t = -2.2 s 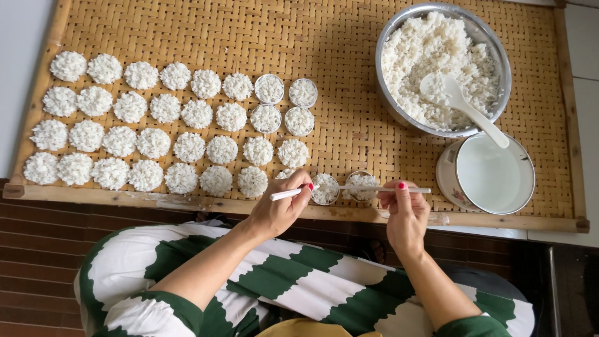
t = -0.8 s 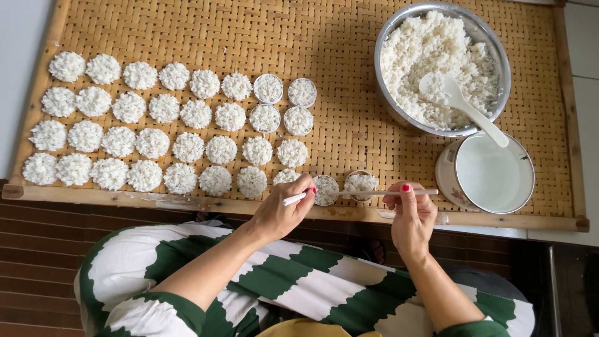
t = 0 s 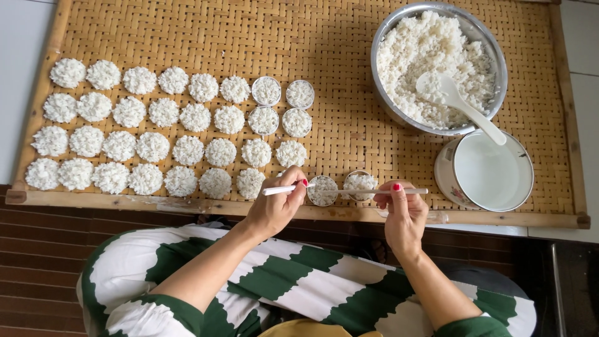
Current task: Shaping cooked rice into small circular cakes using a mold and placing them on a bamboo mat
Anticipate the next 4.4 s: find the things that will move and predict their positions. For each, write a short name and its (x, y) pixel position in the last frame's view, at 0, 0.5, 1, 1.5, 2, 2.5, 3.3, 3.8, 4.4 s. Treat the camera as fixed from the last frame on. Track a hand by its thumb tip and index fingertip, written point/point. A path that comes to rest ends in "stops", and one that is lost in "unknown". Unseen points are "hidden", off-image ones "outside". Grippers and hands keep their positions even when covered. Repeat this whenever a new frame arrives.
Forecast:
white chopstick: (288, 188) (289, 189) (291, 191) (295, 196) (296, 198) (296, 196) (294, 194) (305, 199) (326, 199)
white chopstick: (376, 191) (362, 195) (374, 195) (387, 191) (388, 192) (372, 190) (376, 191) (406, 189) (411, 198)
left hand: (304, 181)/(304, 189) (304, 182)/(305, 189) (306, 184)/(307, 190) (312, 191)/(309, 198) (313, 192)/(311, 198) (312, 188)/(313, 194) (311, 186)/(312, 191) (320, 194)/(323, 193) (341, 193)/(343, 196)
right hand: (401, 183)/(382, 190) (380, 185)/(364, 192) (396, 186)/(378, 192) (411, 182)/(392, 189) (412, 183)/(392, 190) (396, 184)/(377, 189) (398, 183)/(379, 191) (436, 185)/(414, 190) (436, 196)/(413, 200)

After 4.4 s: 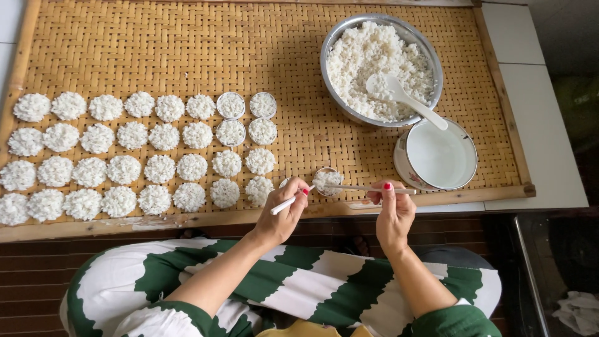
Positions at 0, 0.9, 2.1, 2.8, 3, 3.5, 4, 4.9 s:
white chopstick: (369, 188) (371, 184) (378, 179) (376, 185) (371, 188) (380, 187) stops
right hand: (390, 183)/(372, 189) (392, 177)/(375, 184) (397, 174)/(381, 179) (397, 179)/(380, 185) (391, 179)/(375, 186) (403, 180)/(388, 185) (406, 178)/(389, 182) (399, 183)/(381, 188)

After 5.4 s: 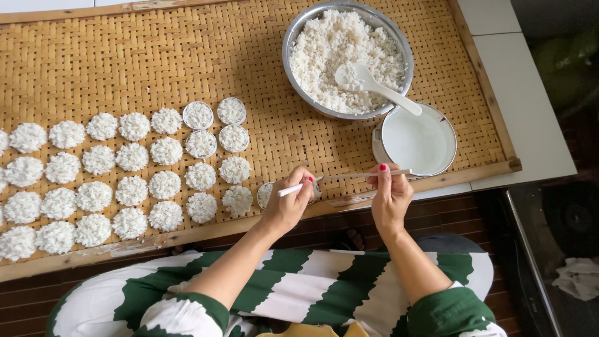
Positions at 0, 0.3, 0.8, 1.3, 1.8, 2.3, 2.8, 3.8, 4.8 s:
white chopstick: (299, 186) (305, 181) (284, 199) (261, 217) (252, 218) (258, 217) (257, 215) (255, 218) (252, 216)
white chopstick: (365, 174) (366, 173) (357, 180) (347, 179) (338, 184) (345, 182) (340, 185) (354, 180) (357, 181)
left hand: (311, 180)/(315, 184) (314, 176)/(315, 180) (295, 193)/(300, 195) (272, 209)/(278, 207) (266, 209)/(274, 207) (271, 211)/(278, 209) (269, 207)/(276, 205) stops
right hand: (385, 163)/(369, 174) (385, 163)/(369, 173) (372, 169)/(357, 179) (364, 169)/(349, 179) (355, 173)/(341, 183) (364, 171)/(348, 180) (357, 173)/(342, 183) (377, 167)/(363, 174) (375, 166)/(362, 177)

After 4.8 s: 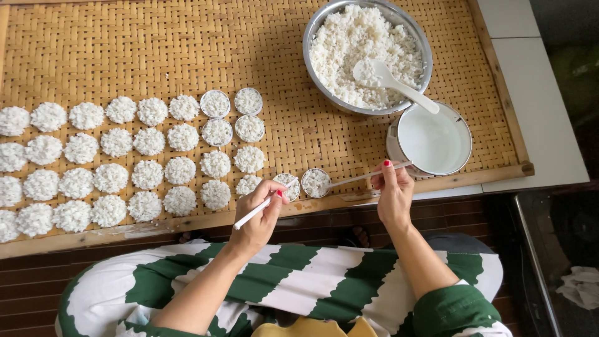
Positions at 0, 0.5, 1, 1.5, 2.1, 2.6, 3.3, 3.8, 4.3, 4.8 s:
white chopstick: (266, 203) (265, 202) (262, 205) (263, 204) (260, 205) (258, 201) (256, 200) stops
white chopstick: (370, 175) (367, 172) (373, 171) (377, 171) (372, 171) (374, 168) (362, 165) (360, 169) (360, 169) (366, 169)
left hand: (280, 193)/(287, 193) (279, 193)/(286, 192) (278, 194)/(284, 193) (278, 192)/(284, 192) (277, 192)/(284, 191) (273, 190)/(280, 189) (268, 189)/(276, 188) stops
right hand: (389, 160)/(375, 171) (389, 159)/(375, 167) (399, 154)/(385, 163) (399, 154)/(384, 166) (395, 156)/(380, 166) (397, 154)/(381, 165) (380, 154)/(366, 163) (379, 155)/(364, 164) (379, 155)/(364, 164) (389, 153)/(375, 163)

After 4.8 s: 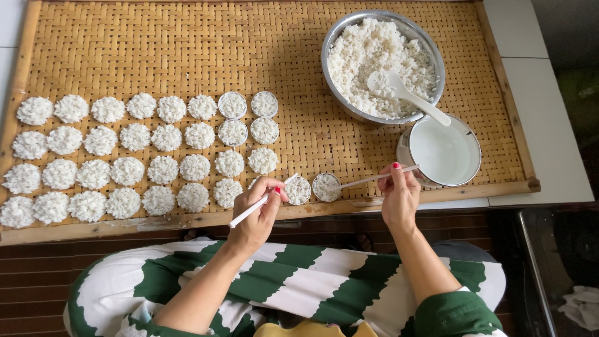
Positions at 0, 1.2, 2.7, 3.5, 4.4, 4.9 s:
white chopstick: (263, 200) (171, 186) (184, 157) (140, 150) (115, 147) (117, 145)
white chopstick: (374, 178) (364, 164) (211, 181) (250, 123) (248, 155) (246, 154)
left hand: (277, 189)/(285, 189) (166, 168)/(191, 164) (193, 139)/(207, 144) (132, 127)/(165, 131) (101, 129)/(137, 126) (103, 127)/(139, 126)
right hand: (398, 163)/(384, 172) (390, 154)/(375, 160) (230, 188)/(210, 178) (285, 131)/(268, 130) (258, 154)/(252, 160) (255, 151)/(249, 161)

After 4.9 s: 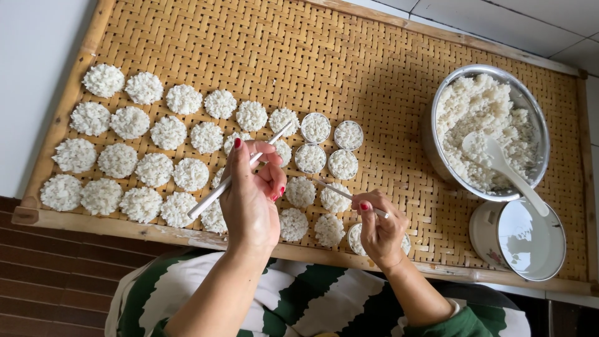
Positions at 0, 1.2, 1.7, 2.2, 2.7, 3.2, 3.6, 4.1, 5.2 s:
white chopstick: (241, 168) (242, 169) (243, 170) (243, 170) (261, 179) (186, 165) (170, 167) (168, 167) (193, 169)
white chopstick: (352, 198) (362, 202) (356, 202) (354, 204) (294, 189) (229, 161) (214, 161) (212, 162) (231, 162)
small ring mold: (310, 158) (310, 158) (310, 158) (310, 158) (310, 158) (310, 158) (318, 152) (319, 148) (383, 197)
left hand: (233, 145)/(268, 151) (236, 145)/(269, 149) (236, 145)/(269, 150) (237, 144)/(271, 150) (281, 150)/(295, 171) (179, 134)/(208, 152) (163, 134)/(195, 152) (159, 133)/(192, 150) (190, 134)/(215, 152)
right hand: (368, 199)/(351, 204) (377, 204)/(362, 207) (370, 205)/(356, 208) (372, 208)/(356, 211) (315, 227)/(308, 219) (314, 163)/(330, 140) (304, 156)/(331, 136) (303, 156)/(333, 135) (366, 204)/(389, 184)

